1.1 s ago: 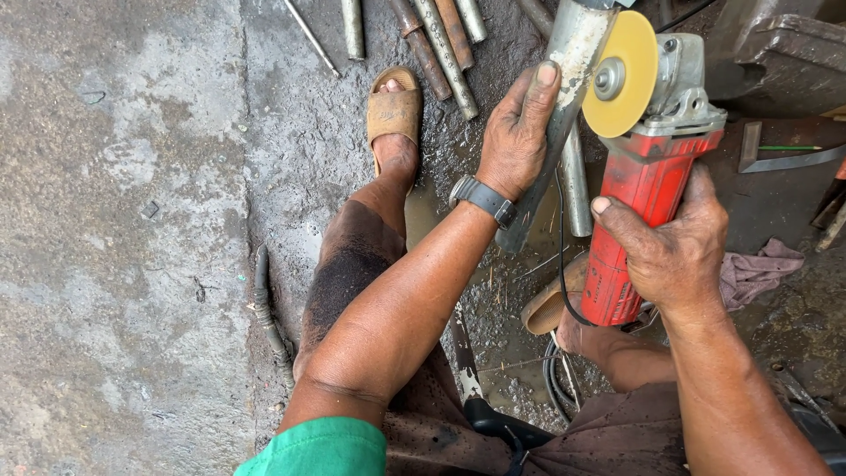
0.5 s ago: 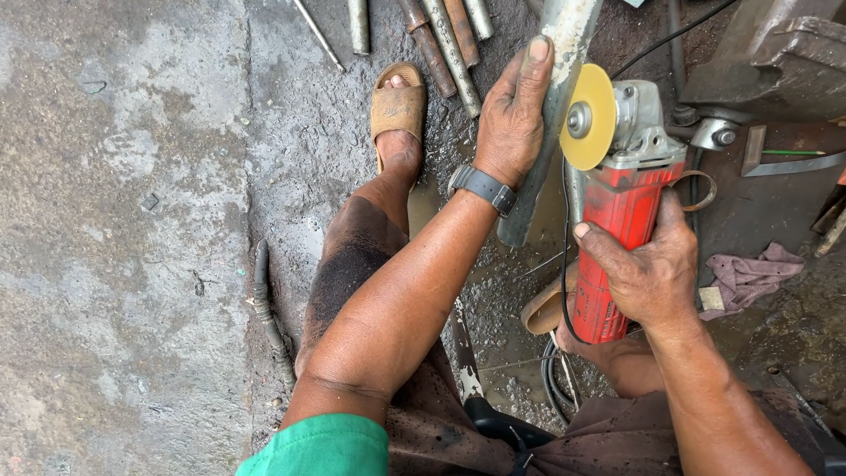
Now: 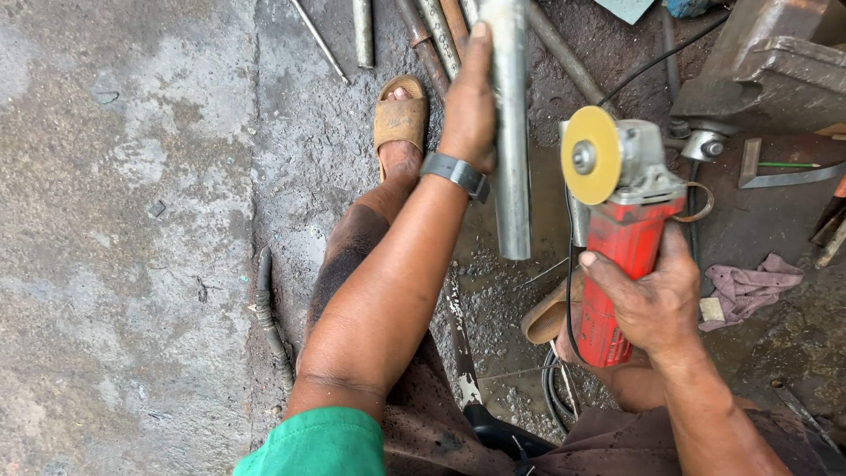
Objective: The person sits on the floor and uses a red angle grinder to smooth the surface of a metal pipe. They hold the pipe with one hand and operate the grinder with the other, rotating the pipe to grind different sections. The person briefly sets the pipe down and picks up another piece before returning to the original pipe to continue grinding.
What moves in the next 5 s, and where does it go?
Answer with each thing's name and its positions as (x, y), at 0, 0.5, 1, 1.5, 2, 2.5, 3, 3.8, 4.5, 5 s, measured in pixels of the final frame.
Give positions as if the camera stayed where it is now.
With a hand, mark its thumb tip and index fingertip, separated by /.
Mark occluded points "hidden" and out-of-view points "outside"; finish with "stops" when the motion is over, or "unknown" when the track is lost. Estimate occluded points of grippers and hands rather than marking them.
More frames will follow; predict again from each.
red angle grinder with yellow disc: (624, 238) (671, 229) (669, 225) (666, 224) (664, 222) (651, 215) (660, 188) (603, 215) (568, 299) (642, 239)
wide galvanized metal pipe: (509, 112) (494, 120) (490, 115) (494, 116) (494, 115) (520, 118) (562, 144) (524, 121) (442, 89) (529, 106)
left hand: (480, 29)/(518, 61) (458, 69)/(474, 61) (451, 74)/(460, 64) (454, 70)/(458, 70) (456, 72)/(458, 71) (515, 49)/(499, 34) (572, 126)/(562, 81) (521, 90)/(506, 44) (398, 18)/outside (497, 67)/(541, 97)
right hand: (591, 256)/(627, 222) (628, 258)/(673, 212) (629, 255)/(674, 207) (624, 253)/(667, 212) (622, 253)/(663, 209) (613, 237)/(650, 205) (617, 208)/(656, 184) (568, 235)/(608, 204) (546, 319)/(577, 283) (607, 265)/(634, 224)

